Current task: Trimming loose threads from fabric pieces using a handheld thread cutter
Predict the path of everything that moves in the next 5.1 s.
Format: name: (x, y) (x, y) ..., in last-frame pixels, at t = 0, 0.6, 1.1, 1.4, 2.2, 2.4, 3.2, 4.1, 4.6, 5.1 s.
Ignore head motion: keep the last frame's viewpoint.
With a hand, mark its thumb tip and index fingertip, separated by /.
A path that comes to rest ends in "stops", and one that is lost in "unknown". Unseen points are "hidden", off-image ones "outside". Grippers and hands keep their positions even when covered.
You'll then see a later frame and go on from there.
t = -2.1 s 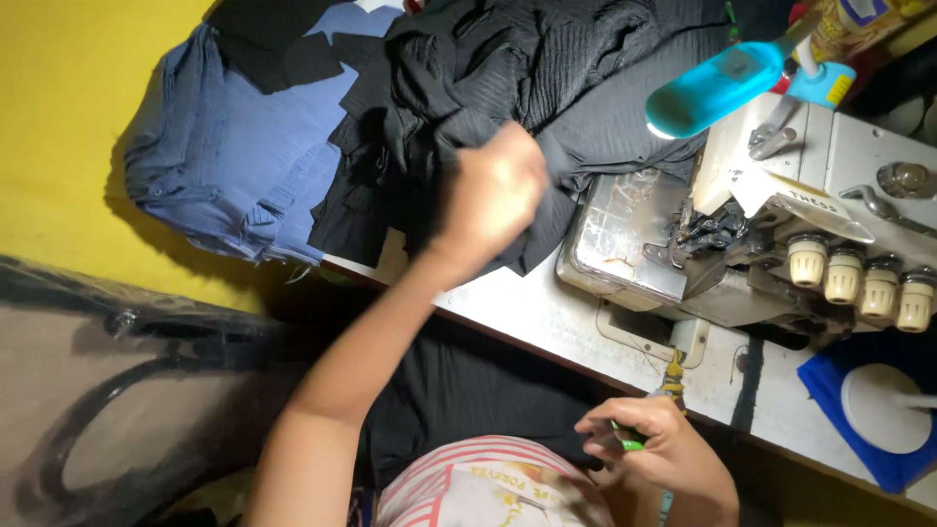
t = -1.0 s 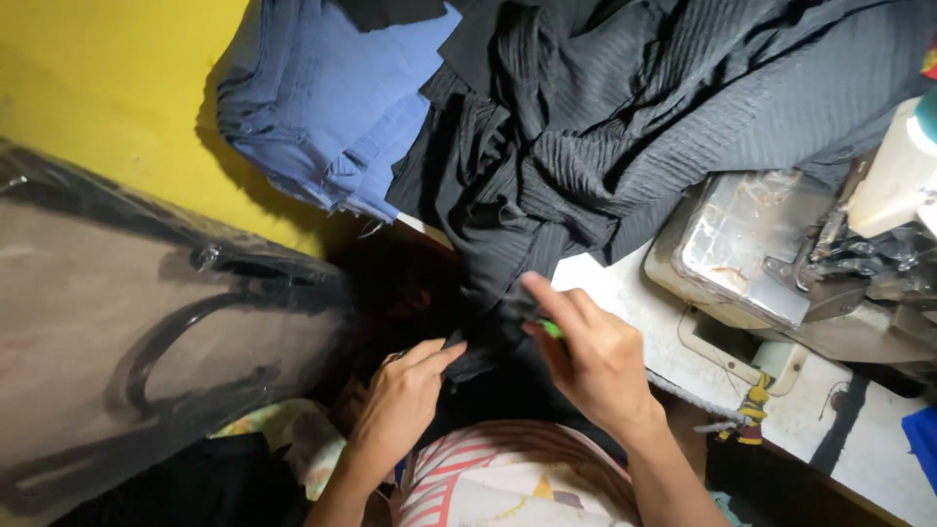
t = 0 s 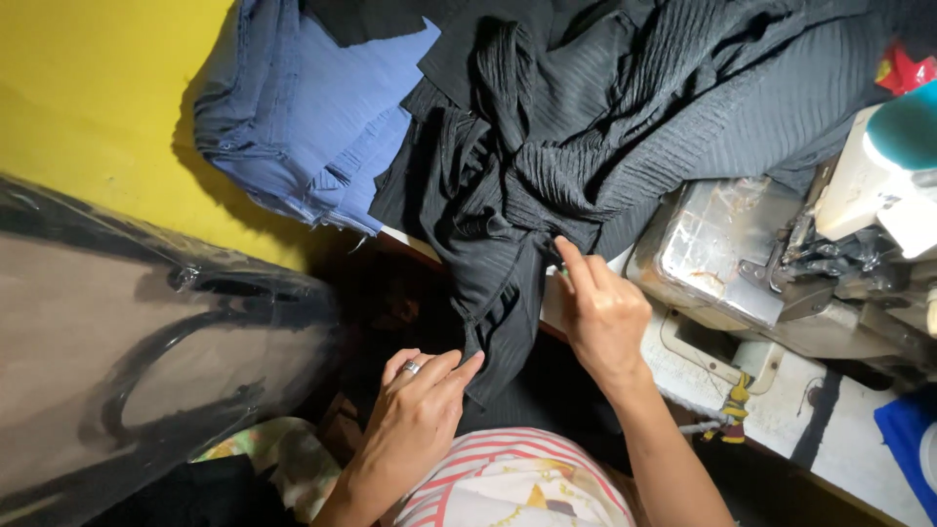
green thread cutter: (565, 274) (523, 271) (640, 360) (702, 406) (686, 493) (671, 477) (603, 426) (547, 306) (718, 277) (677, 234)
black ribbed fabric piece: (501, 285) (489, 297) (542, 441) (544, 398) stops
black ribbed fabric piece: hidden hidden hidden hidden (712, 80) (587, 60) (502, 139) (518, 219) (540, 210) (602, 186)
left hand: (454, 385)/(480, 360) (424, 363)/(448, 326) (322, 450)/(337, 401) (370, 356)/(382, 328) (644, 104)/(636, 105) outside (505, 243)/(492, 232) (468, 301)/(474, 307) (614, 302)/(598, 229) (597, 257)/(614, 245)
right hand: (559, 267)/(563, 238) (510, 271)/(529, 272) (747, 424)/(774, 412) (669, 402)/(677, 393) (667, 508)/(674, 485) (651, 491)/(649, 466) (582, 445)/(580, 412) (551, 317)/(558, 289) (698, 287)/(734, 262) (698, 248)/(685, 212)

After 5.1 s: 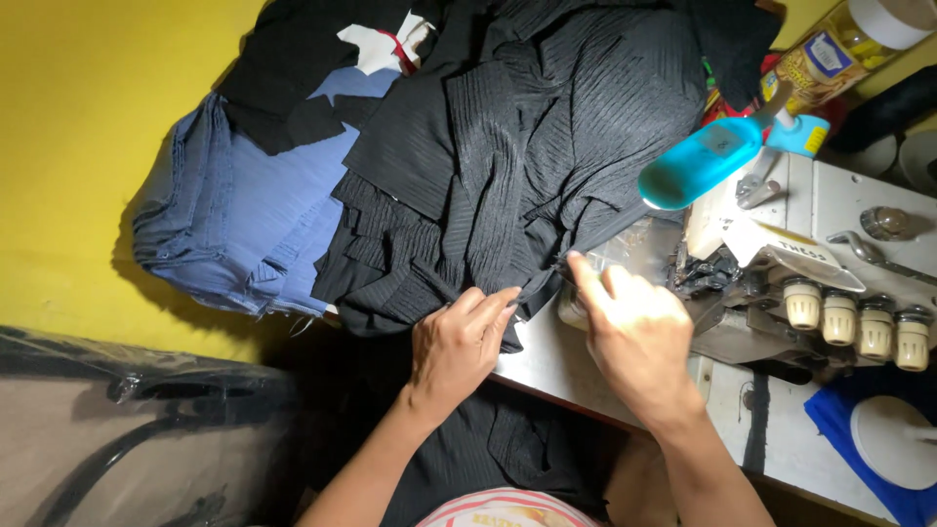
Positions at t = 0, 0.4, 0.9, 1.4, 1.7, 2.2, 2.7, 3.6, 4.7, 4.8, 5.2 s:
green thread cutter: (571, 278) (550, 349) (661, 396) (652, 493) (639, 495) (578, 493) (450, 354) (454, 340) (484, 331) (468, 336) (478, 395)
black ribbed fabric piece: (468, 256) (475, 278) (485, 471) (511, 471) stops
black ribbed fabric piece: hidden hidden hidden hidden hidden (367, 180) (330, 297) (340, 296) (359, 323) (367, 334) (415, 376)
left hand: (509, 308)/(523, 295) (506, 347)/(516, 339) (322, 372)/(319, 342) (433, 430)/(457, 397) (606, 189)/(605, 189) (377, 289)/(356, 271) (369, 390)/(357, 407) (366, 399)/(344, 429) (420, 378)/(400, 393) (420, 388)/(400, 401) (432, 417)/(427, 412)
right hand: (591, 287)/(573, 259) (534, 360)/(528, 313) (623, 397)/(656, 409) (618, 515)/(626, 509) (633, 514)/(611, 484) (563, 500)/(543, 485) (420, 373)/(426, 319) (440, 349)/(439, 313) (482, 339)/(482, 311) (470, 343)/(465, 317) (444, 426)/(443, 365)

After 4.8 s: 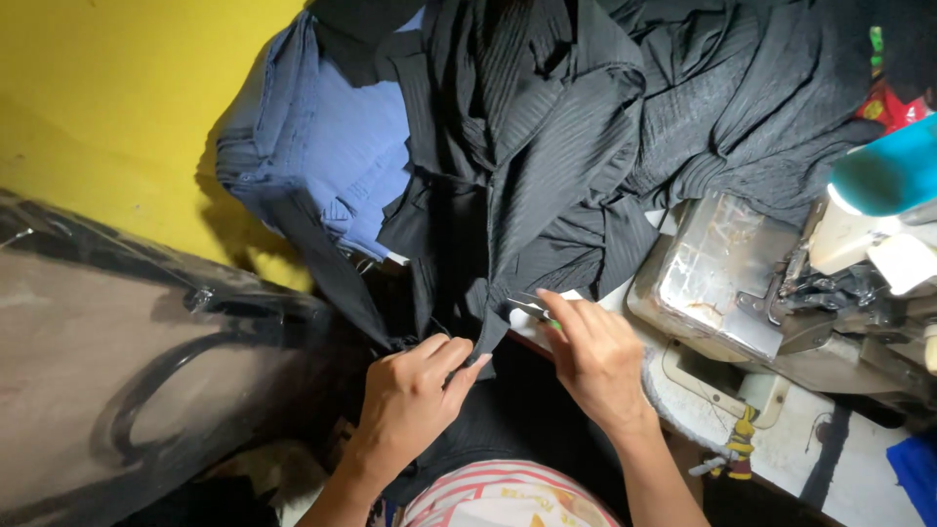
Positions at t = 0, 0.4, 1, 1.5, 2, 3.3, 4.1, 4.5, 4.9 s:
green thread cutter: (542, 313) (549, 378) (755, 468) (640, 473) (593, 386) (582, 347) (541, 329) (530, 365) (730, 505)
black ribbed fabric piece: (439, 293) (485, 346) (540, 425) (509, 426) (509, 426) (509, 426) (509, 426) (509, 426) hidden
black ribbed fabric piece: hidden hidden hidden (514, 170) (526, 231) (477, 279) (475, 289) (485, 299) (508, 394)
left hand: (485, 357)/(463, 366) (495, 390)/(489, 384) (379, 357)/(379, 352) (520, 213)/(482, 199) (499, 337)/(484, 339) (499, 346)/(493, 333) (483, 349)/(479, 347) (489, 358)/(486, 355) (321, 375)/(334, 361)
right hand: (543, 321)/(542, 293) (508, 402)/(516, 340) (693, 452)/(696, 437) (609, 502)/(610, 463) (566, 399)/(581, 352) (576, 355)/(585, 327) (547, 338)/(545, 316) (510, 366)/(524, 317) (679, 485)/(687, 489)

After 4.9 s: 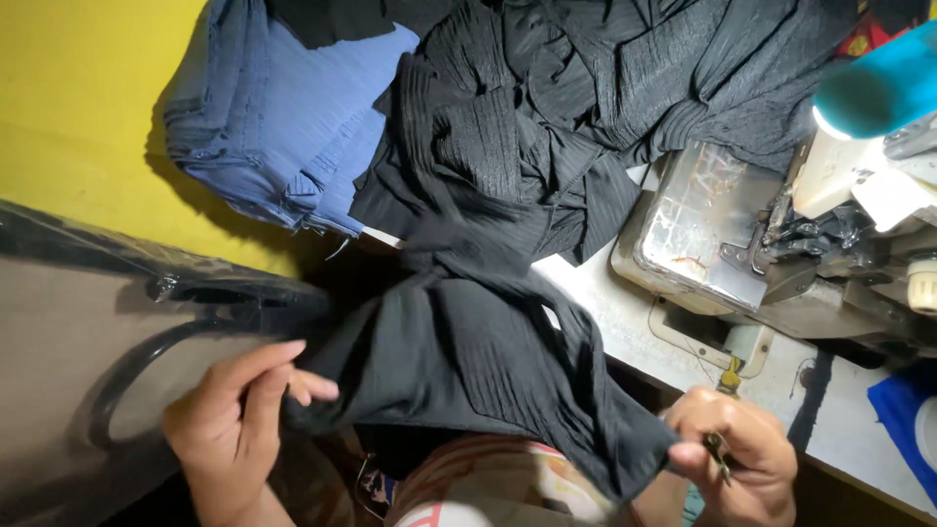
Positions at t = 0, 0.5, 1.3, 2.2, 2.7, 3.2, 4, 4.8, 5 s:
green thread cutter: (717, 454) (677, 475) (593, 280) (632, 320) (562, 263) (604, 353) (631, 437) (657, 493) (676, 452)
black ribbed fabric piece: (476, 359) (508, 389) (543, 418) (543, 418) (543, 418) (543, 418) hidden hidden hidden
black ribbed fabric piece: hidden hidden (484, 165) (487, 173) (472, 231) (493, 285) (499, 402) (525, 412) (507, 413)
left hand: (290, 356)/(304, 340) (371, 468)/(388, 456) (530, 264)/(521, 262) (556, 222)/(546, 224) (519, 274)/(513, 276) (498, 330)/(505, 329) (435, 443)/(464, 439) (427, 457)/(441, 427) (540, 251)/(529, 256)
right hand: (666, 438)/(675, 441) (658, 473)/(669, 487) (575, 285)/(597, 261) (606, 312)/(634, 292) (554, 274)/(571, 257) (570, 356)/(579, 355) (589, 449)/(600, 425) (620, 513)/(633, 490) (632, 451)/(639, 435)

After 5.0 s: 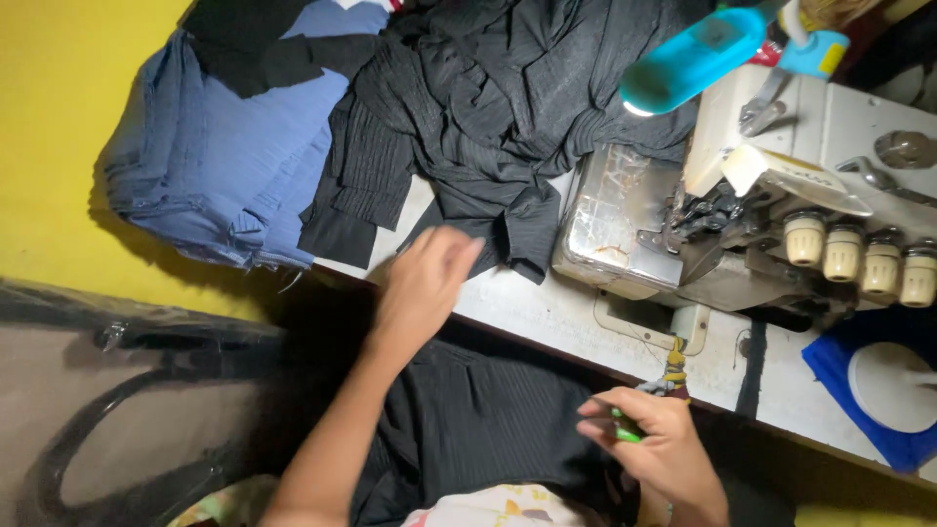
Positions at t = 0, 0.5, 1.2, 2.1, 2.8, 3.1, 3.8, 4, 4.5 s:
green thread cutter: (621, 425) (600, 422) (458, 298) (517, 234) (658, 345) (625, 457) (659, 434) (609, 431) (503, 402)
black ribbed fabric piece: (490, 212) (469, 203) (401, 232) (419, 197) (432, 394) (316, 458) stops
black ribbed fabric piece: hidden hidden hidden hidden hidden hidden (576, 32) (432, 60) (341, 280)
left hand: (473, 253)/(467, 260) (443, 253)/(438, 252) (395, 336)/(375, 344) (464, 265)/(467, 255) (282, 305)/(302, 259) (375, 484)/(398, 433) (534, 6)/outside (359, 97)/(298, 67) (279, 230)/(296, 227)
right hand: (582, 430)/(586, 414) (556, 424)/(560, 411) (464, 308)/(461, 287) (512, 247)/(523, 234) (621, 327)/(625, 342) (605, 499)/(613, 471) (609, 434)/(612, 441) (569, 435)/(575, 441) (468, 410)/(470, 405)

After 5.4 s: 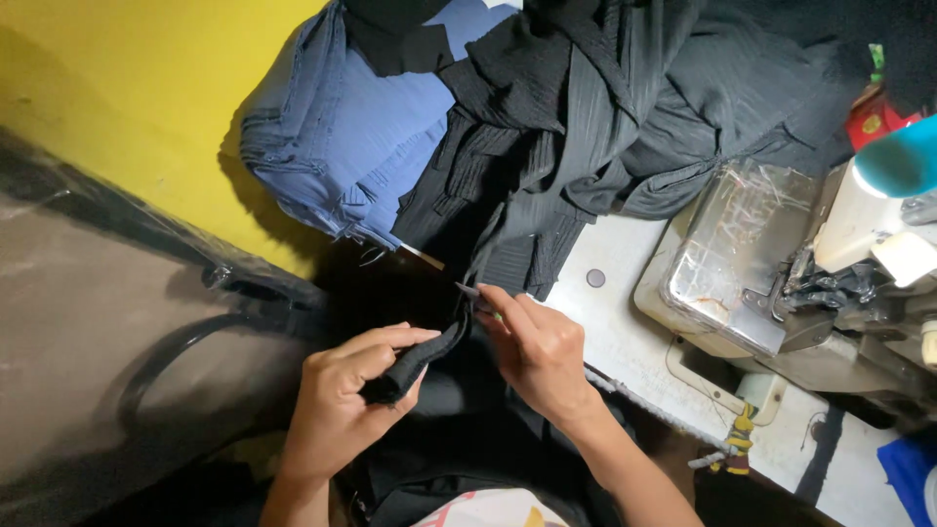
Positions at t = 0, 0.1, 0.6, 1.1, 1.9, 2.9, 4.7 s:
green thread cutter: (477, 299) (514, 312) (600, 341) (606, 336) (512, 309) (574, 342) (790, 448)
black ribbed fabric piece: (461, 329) (456, 348) (489, 299) (490, 333) (477, 337) (479, 363) (542, 463)
left hand: (420, 368)/(423, 358) (415, 341)/(419, 330) (505, 223)/(503, 228) (457, 295)/(461, 290) (448, 334)/(468, 353) (442, 346)/(434, 363) (398, 389)/(398, 391)
right hand: (492, 312)/(487, 290) (509, 316)/(506, 288) (584, 350)/(600, 318) (585, 346)/(603, 312) (514, 324)/(517, 294) (552, 350)/(565, 319) (745, 430)/(762, 441)

